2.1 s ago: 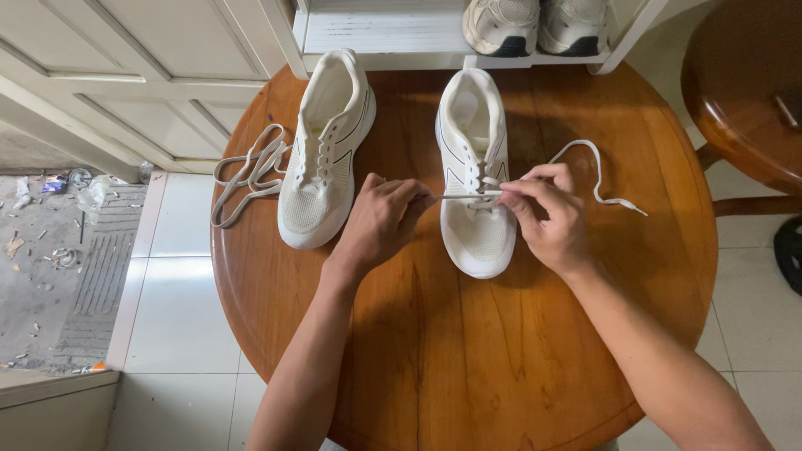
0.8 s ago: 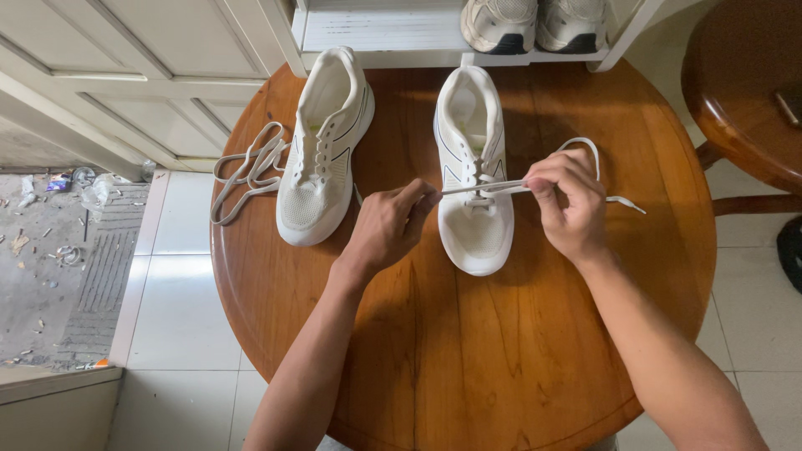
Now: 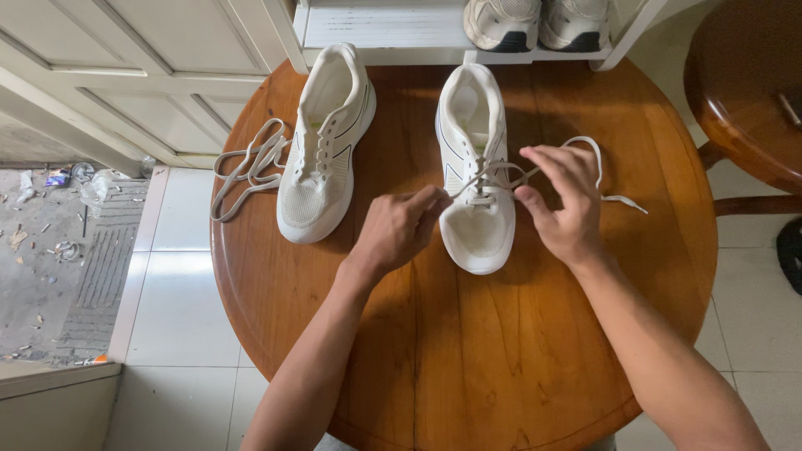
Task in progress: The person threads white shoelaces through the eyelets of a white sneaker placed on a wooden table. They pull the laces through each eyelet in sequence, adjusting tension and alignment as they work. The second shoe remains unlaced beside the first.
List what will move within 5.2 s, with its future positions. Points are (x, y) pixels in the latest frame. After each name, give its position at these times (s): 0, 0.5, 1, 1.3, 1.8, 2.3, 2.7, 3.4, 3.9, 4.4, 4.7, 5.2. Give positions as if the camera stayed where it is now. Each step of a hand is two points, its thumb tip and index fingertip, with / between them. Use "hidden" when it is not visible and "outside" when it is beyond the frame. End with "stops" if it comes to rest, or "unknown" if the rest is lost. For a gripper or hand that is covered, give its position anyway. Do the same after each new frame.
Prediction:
white shoelace: (499, 180) (497, 190) (507, 181) (505, 180) (485, 198) (483, 199) (478, 194) (470, 199) stops
left hand: (445, 204)/(441, 202) (466, 223)/(458, 214) (431, 191)/(424, 193) (424, 186)/(420, 183) (390, 161)/(390, 152) (332, 146)/(336, 130) (279, 135)/(289, 132) (254, 144)/(270, 141) (355, 147)/(364, 147) (452, 191)/(447, 190) (453, 191)/(452, 188) (462, 189)/(456, 189)
right hand: (515, 192)/(524, 154) (488, 220)/(497, 213) (548, 164)/(556, 168) (546, 166)/(555, 169) (476, 252)/(471, 243) (446, 286)/(442, 273) (515, 187)/(522, 168) (488, 191)/(485, 169) (493, 186)/(487, 176) (480, 189)/(479, 172) stops

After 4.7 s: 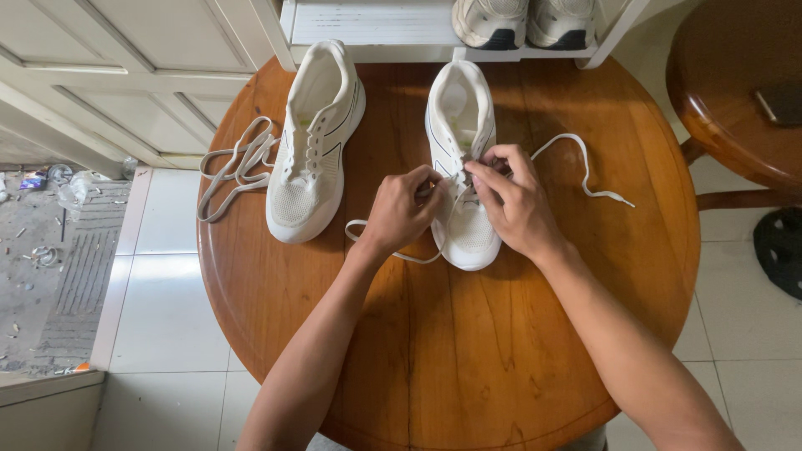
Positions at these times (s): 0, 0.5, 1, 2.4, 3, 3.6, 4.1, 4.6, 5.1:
white shoelace: (460, 194) (461, 194) (462, 189) (479, 183) (482, 181) (490, 176) (494, 171) (502, 172) (486, 183)
left hand: (442, 187)/(440, 184) (450, 185)/(445, 185) (450, 176)/(445, 171) (435, 183)/(431, 183) (468, 199)/(465, 166) (469, 200)/(464, 167) (469, 203)/(463, 171) (460, 204)/(462, 173) (471, 219)/(459, 169)
right hand: (473, 182)/(468, 164) (468, 182)/(467, 165) (471, 176)/(475, 168) (540, 150)/(533, 151) (539, 152)/(533, 151) (604, 128)/(599, 122) (724, 120)/(715, 114) (604, 129)/(617, 106) (495, 176)/(502, 174)

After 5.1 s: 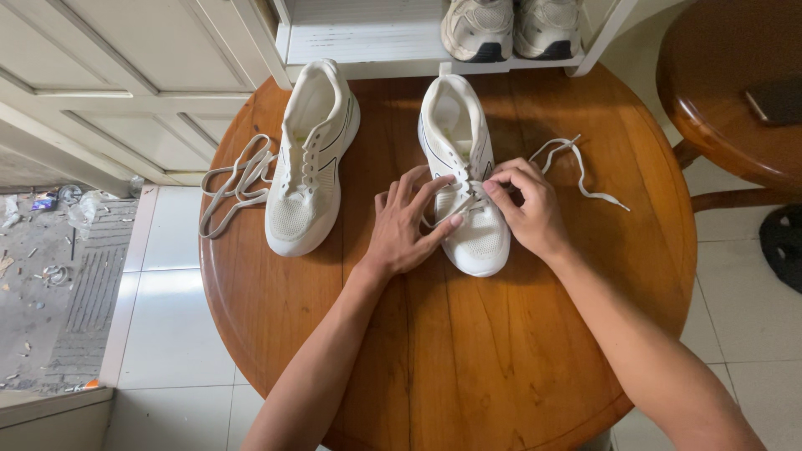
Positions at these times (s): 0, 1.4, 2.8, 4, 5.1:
white sneaker: (464, 175) (467, 177) (454, 189) stops
white shoelace: (476, 192) (492, 184) (478, 191) (472, 194) (459, 204)
left hand: (463, 228)/(450, 179) (463, 230)/(450, 182) (462, 264)/(457, 170) (454, 219)/(439, 205) (391, 198)/(393, 190)
right hand: (485, 185)/(492, 183) (559, 145)/(559, 134) (508, 166)/(504, 169) (494, 178)/(497, 178) (509, 172)/(513, 170)

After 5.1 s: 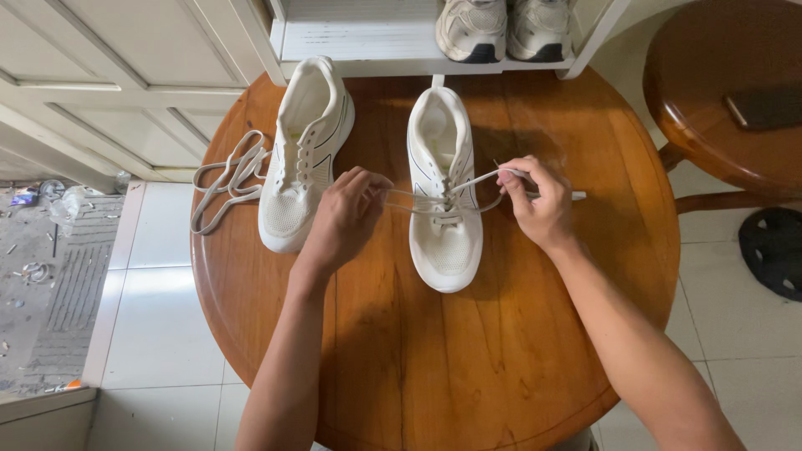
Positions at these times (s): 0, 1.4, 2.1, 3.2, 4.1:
white shoelace: (451, 200) (440, 200) (441, 203) (443, 209) (434, 203)
left hand: (384, 194)/(386, 186) (427, 203)/(414, 187) (424, 181)/(421, 171) (431, 212)/(436, 184) (414, 196)/(402, 173)
right hand: (500, 170)/(504, 168) (458, 194)/(467, 184) (458, 186)/(470, 178) (467, 212)/(472, 201) (473, 206)/(477, 197)

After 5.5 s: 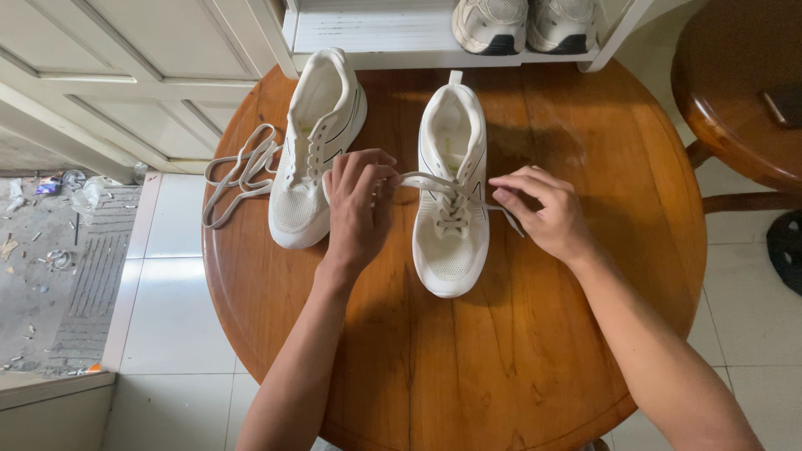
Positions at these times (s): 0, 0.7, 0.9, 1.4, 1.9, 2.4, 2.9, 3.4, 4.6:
white shoelace: (450, 198) (455, 203) (457, 198) (460, 197) (464, 208) (453, 217) (458, 211) stops
left hand: (393, 176)/(391, 177) (440, 212)/(430, 207) (474, 244)/(468, 236) (486, 255)/(485, 245) (455, 240)/(457, 232) (475, 236)/(456, 188) (470, 221)/(460, 182) (454, 183)/(459, 172) (451, 192)/(457, 178)
right hand: (495, 198)/(494, 184) (529, 163)/(527, 157) (555, 148)/(552, 141) (596, 129)/(603, 125) (608, 124)/(608, 117) (525, 164)/(522, 165) (476, 192)/(479, 187) (472, 194)/(479, 192) (477, 186)/(473, 172)

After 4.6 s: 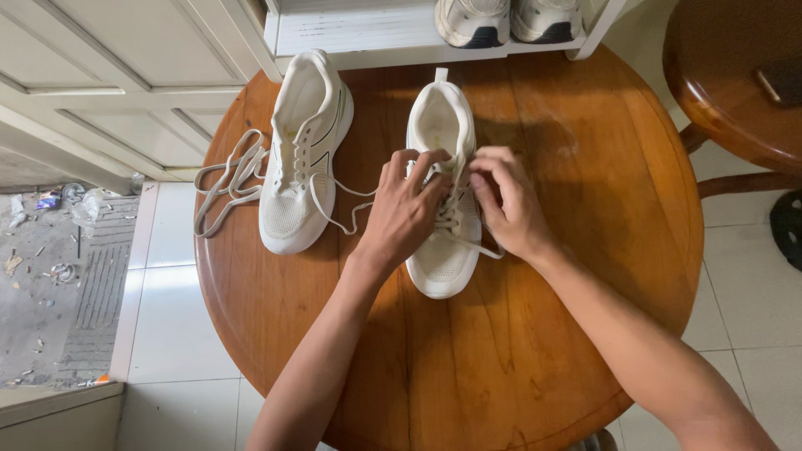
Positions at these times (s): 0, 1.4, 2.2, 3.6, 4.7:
white shoelace: (451, 210) (432, 196) (434, 197) (413, 188) (425, 192)
left hand: (442, 191)/(448, 176) (348, 165)/(349, 163) (399, 178)/(389, 141) (317, 156)/(309, 141) (372, 166)/(378, 174)
right hand: (469, 183)/(464, 169) (490, 180)/(463, 162) (466, 212)/(458, 160) (462, 234)/(462, 161) (462, 232)/(462, 160)

